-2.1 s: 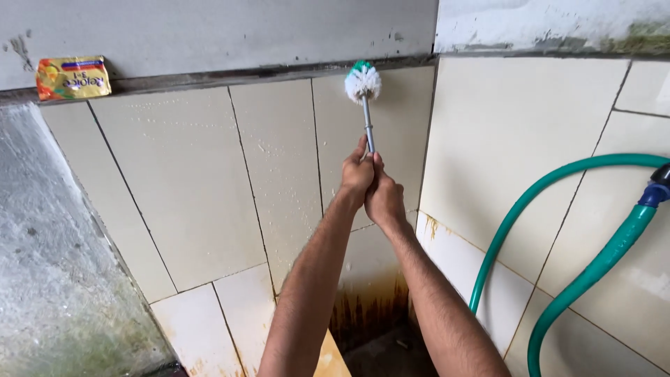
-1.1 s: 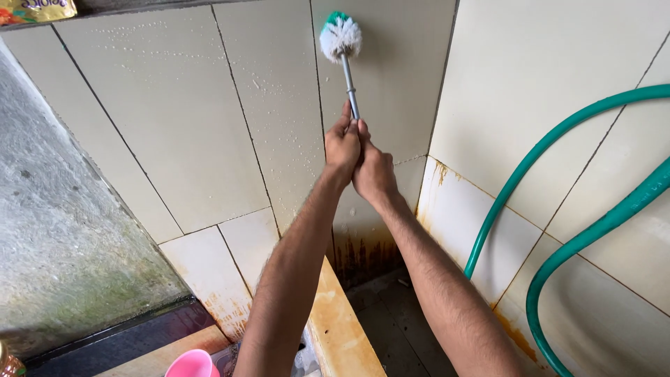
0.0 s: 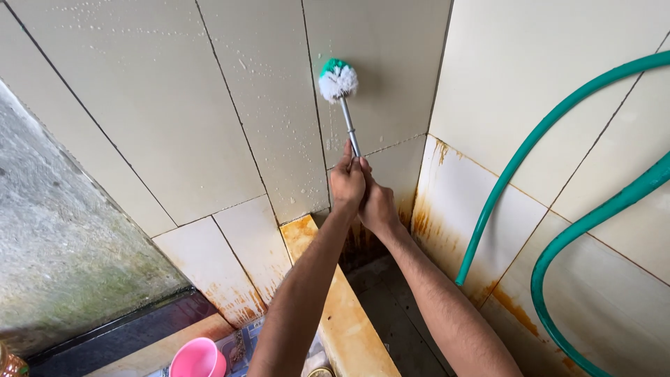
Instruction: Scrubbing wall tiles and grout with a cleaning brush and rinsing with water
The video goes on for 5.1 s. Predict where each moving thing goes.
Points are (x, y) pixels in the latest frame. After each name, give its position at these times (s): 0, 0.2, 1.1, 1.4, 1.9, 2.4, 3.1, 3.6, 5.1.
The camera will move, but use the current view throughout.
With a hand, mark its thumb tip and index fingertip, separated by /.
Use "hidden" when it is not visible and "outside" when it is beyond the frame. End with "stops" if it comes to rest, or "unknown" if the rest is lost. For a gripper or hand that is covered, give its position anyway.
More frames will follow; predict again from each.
white and green scrub brush with gray handle: (351, 128) (345, 61) (359, 121) (371, 51) (387, 144) (377, 125) (385, 25) (407, 39) (331, 68)
left hand: (356, 160)/(355, 151) (351, 103)/(343, 80) (366, 155)/(358, 134) (371, 91)/(367, 69) (391, 174)/(384, 156) (382, 156)/(375, 139) (383, 63)/(381, 47) (403, 72)/(401, 54) (337, 103)/(331, 84)
right hand: (354, 187)/(367, 153) (353, 133)/(363, 98) (369, 182)/(376, 146) (372, 119)/(382, 83) (391, 197)/(398, 169) (384, 181)/(390, 149) (387, 90)/(396, 56) (405, 102)/(412, 69) (339, 135)/(349, 94)

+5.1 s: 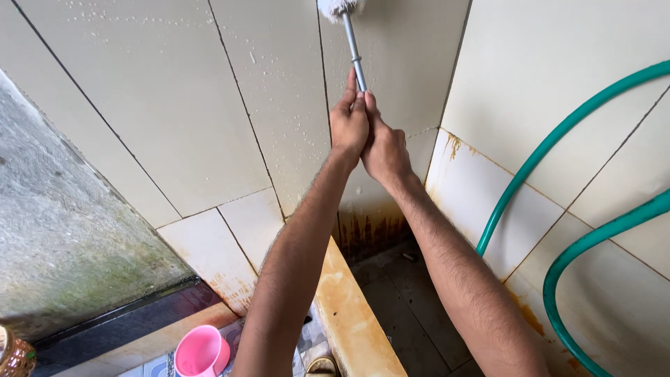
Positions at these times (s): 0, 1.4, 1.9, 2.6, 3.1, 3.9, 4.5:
white and green scrub brush with gray handle: (356, 57) (384, 31) (394, 158) (416, 82) (371, 67) (389, 204) (437, 161)
left hand: (360, 95)/(354, 74) (385, 69)/(379, 46) (399, 182)/(393, 170) (417, 116)/(414, 105) (377, 104)/(369, 82) (397, 225)/(396, 219) (435, 180)/(436, 179)
right hand: (362, 130)/(375, 86) (388, 104)/(400, 62) (405, 209)/(410, 179) (426, 145)/(432, 111) (387, 138)/(391, 94) (408, 252)/(404, 224) (443, 201)/(445, 179)

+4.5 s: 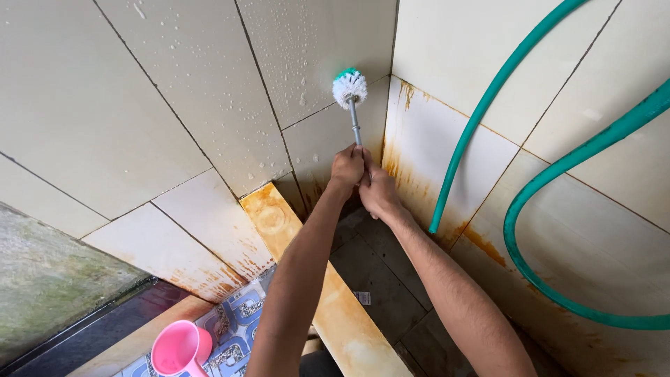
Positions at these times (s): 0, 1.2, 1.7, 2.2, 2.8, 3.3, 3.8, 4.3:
white and green scrub brush with gray handle: (356, 126) (382, 104) (318, 139) outside (310, 60) (331, 139) outside (333, 64)
left hand: (358, 147)/(361, 146) (382, 121)/(383, 126) (328, 158)/(336, 168) (300, 33)/(311, 49) (318, 90)/(329, 99) (337, 161)/(341, 167) outside/(324, 7) (339, 91)/(344, 99)
right hand: (365, 170)/(365, 145) (382, 143)/(386, 122) (338, 189)/(334, 158) (317, 87)/(312, 34) (332, 134)/(331, 96) (341, 191)/(344, 162) (328, 49)/outside (348, 128)/(350, 91)

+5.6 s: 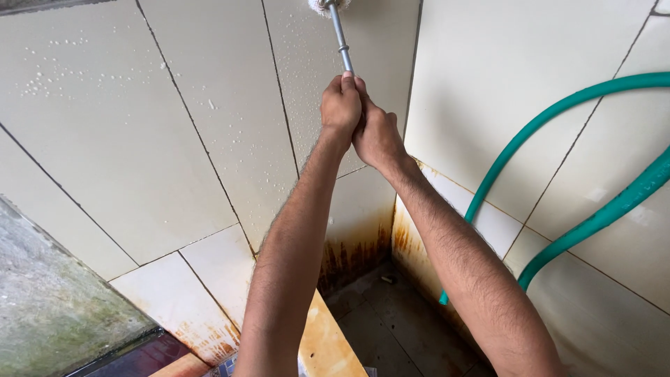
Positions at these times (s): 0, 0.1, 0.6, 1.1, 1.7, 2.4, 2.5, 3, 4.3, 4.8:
white and green scrub brush with gray handle: (343, 46) (325, 39) (308, 48) (340, 36) (361, 147) (367, 132) (373, 89) (372, 82) (372, 64) (379, 183)
left hand: (346, 74)/(354, 80) (330, 71)/(342, 81) (316, 73)/(329, 88) (342, 62)/(352, 73) (364, 165)/(365, 172) (369, 150)/(370, 158) (374, 110)/(376, 120) (373, 103)/(377, 116) (374, 85)/(377, 98) (381, 198)/(381, 205)
right hand: (354, 114)/(360, 72) (342, 116)/(348, 70) (326, 120)/(328, 76) (347, 102)/(357, 71) (368, 197)/(370, 169) (374, 180)/(377, 152) (380, 145)/(382, 112) (379, 138)/(385, 106) (375, 120)/(383, 88) (385, 229)/(388, 201)

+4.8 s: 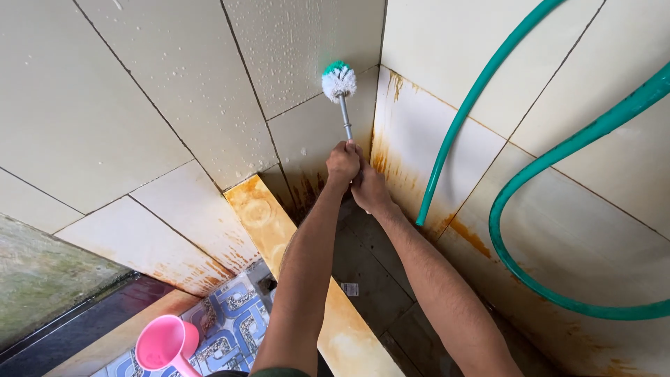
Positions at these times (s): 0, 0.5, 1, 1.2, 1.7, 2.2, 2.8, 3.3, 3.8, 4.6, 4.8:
white and green scrub brush with gray handle: (348, 123) (347, 51) outside (352, 66) (356, 102) outside (355, 71) (337, 61) outside outside outside
left hand: (351, 140)/(352, 148) (351, 74)/(351, 85) (350, 6)/(356, 26) (356, 85)/(357, 97) (359, 121)/(358, 130) outside (358, 92)/(361, 105) (341, 83)/(345, 96) outside/(290, 22) outside/(313, 13) outside/(297, 11)
right hand: (357, 175)/(358, 144) (358, 114)/(361, 78) (360, 60)/(365, 16) (360, 122)/(364, 87) (363, 150)/(365, 122) (355, 26)/outside (356, 123)/(365, 91) (346, 120)/(347, 85) (289, 60)/outside (311, 46)/outside (296, 47)/outside

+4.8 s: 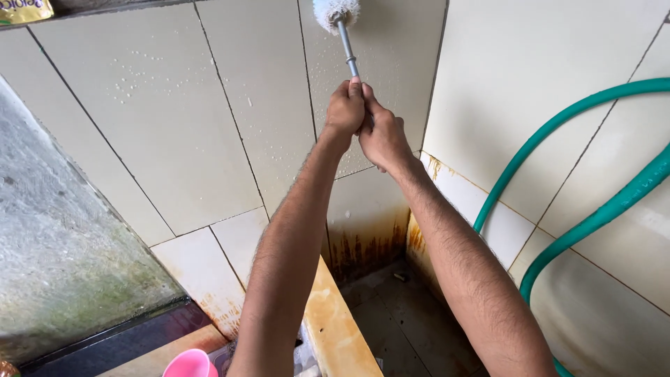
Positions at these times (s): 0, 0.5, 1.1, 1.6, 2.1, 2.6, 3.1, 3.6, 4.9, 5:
white and green scrub brush with gray handle: (350, 57) (378, 79) (398, 170) (396, 110) (394, 82) (401, 182) (411, 92) (410, 53) (424, 177) (422, 182)
left hand: (355, 78)/(366, 95) (377, 96)/(384, 109) (398, 183)/(397, 189) (396, 126)/(397, 135) (393, 99)/(397, 111) (401, 195)/(398, 203) (411, 109)/(412, 118) (408, 71)/(412, 81) (423, 187)/(419, 194) (422, 193)/(417, 201)
right hand: (365, 118)/(366, 79) (380, 131)/(387, 100) (402, 203)/(402, 182) (398, 155)/(404, 129) (396, 133)/(402, 104) (401, 212)/(404, 192) (416, 140)/(416, 114) (409, 103)/(418, 72) (421, 198)/(426, 185) (420, 204)/(424, 192)

